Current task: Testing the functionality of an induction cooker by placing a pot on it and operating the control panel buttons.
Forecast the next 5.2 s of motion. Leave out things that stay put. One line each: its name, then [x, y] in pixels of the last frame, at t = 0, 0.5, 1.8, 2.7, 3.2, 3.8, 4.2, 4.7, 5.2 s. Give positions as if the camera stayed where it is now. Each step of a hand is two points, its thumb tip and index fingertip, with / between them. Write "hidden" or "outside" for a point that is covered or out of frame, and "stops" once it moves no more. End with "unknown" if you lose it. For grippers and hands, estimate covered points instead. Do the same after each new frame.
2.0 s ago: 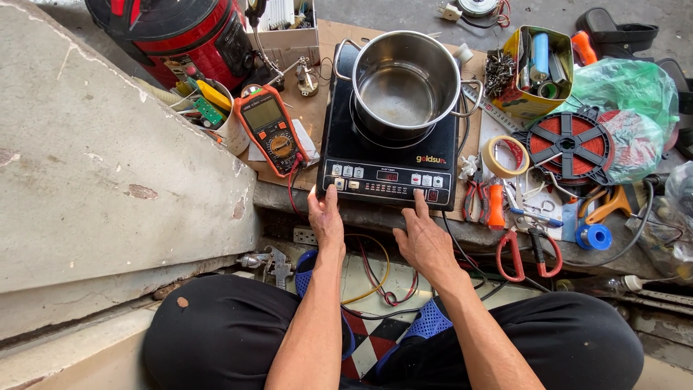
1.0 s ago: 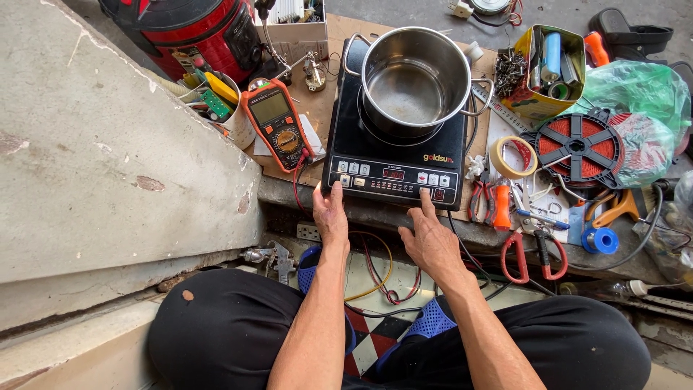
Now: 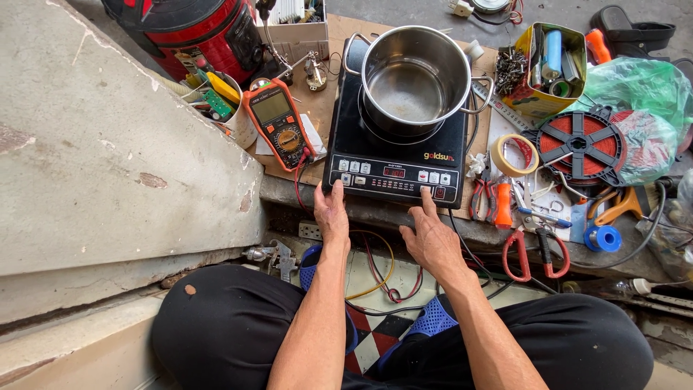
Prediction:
left hand: [340, 180]/[325, 177] [340, 180]/[326, 178] [362, 182]/[325, 184] stops

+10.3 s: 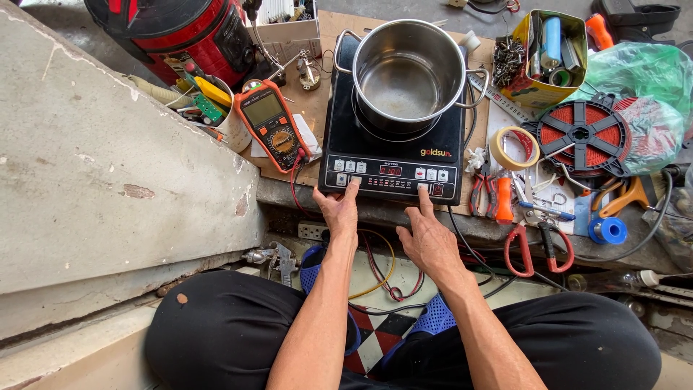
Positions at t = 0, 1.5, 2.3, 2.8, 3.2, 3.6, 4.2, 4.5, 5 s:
left hand: [360, 181]/[321, 184] [360, 181]/[320, 183] [359, 182]/[321, 183] [360, 182]/[321, 183] [359, 182]/[322, 182] [360, 181]/[322, 182] [343, 177]/[324, 183] stops

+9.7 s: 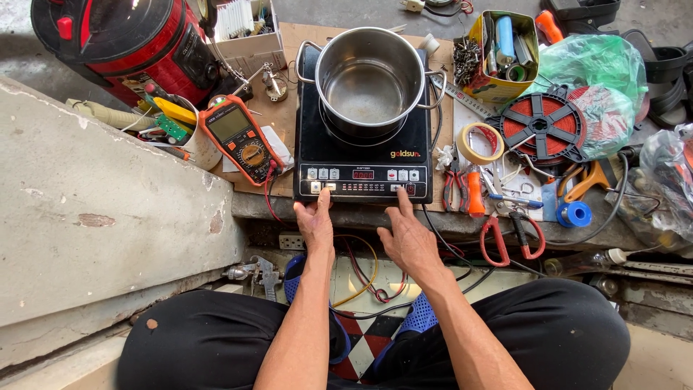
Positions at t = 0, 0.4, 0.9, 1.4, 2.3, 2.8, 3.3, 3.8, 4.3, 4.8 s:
left hand: [328, 190]/[308, 196] [328, 188]/[310, 196] [327, 189]/[310, 196] [328, 189]/[310, 195] [222, 115]/[263, 131] [306, 214]/[286, 182] [314, 214]/[289, 172] [310, 221]/[288, 176] [307, 225]/[289, 188] [306, 225]/[293, 188]
right hand: [382, 230]/[389, 213] [393, 214]/[402, 207] [395, 213]/[406, 212] [394, 212]/[404, 210] [390, 223]/[401, 218] [389, 230]/[396, 221] [387, 232]/[393, 214] [388, 237]/[393, 219] [389, 239]/[397, 232] [387, 237]/[394, 226]

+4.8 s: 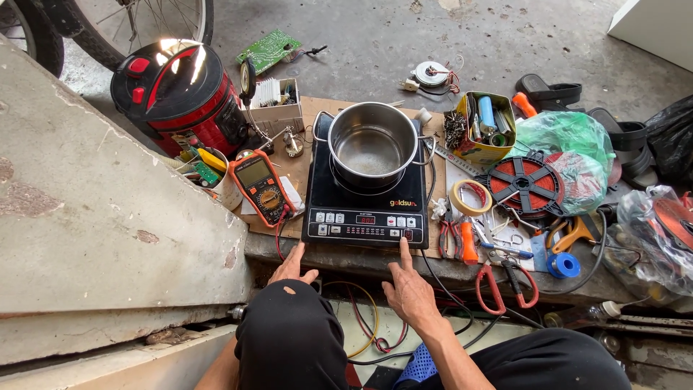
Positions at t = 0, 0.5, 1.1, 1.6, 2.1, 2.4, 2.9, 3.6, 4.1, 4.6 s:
right hand: [388, 287]/[394, 276] [387, 287]/[394, 275] [387, 286]/[394, 275] [387, 287]/[395, 277] [388, 280]/[393, 264] [386, 276]/[391, 258] [386, 272]/[390, 254] [385, 272]/[391, 257] [385, 270]/[390, 257] [381, 278]/[384, 264]

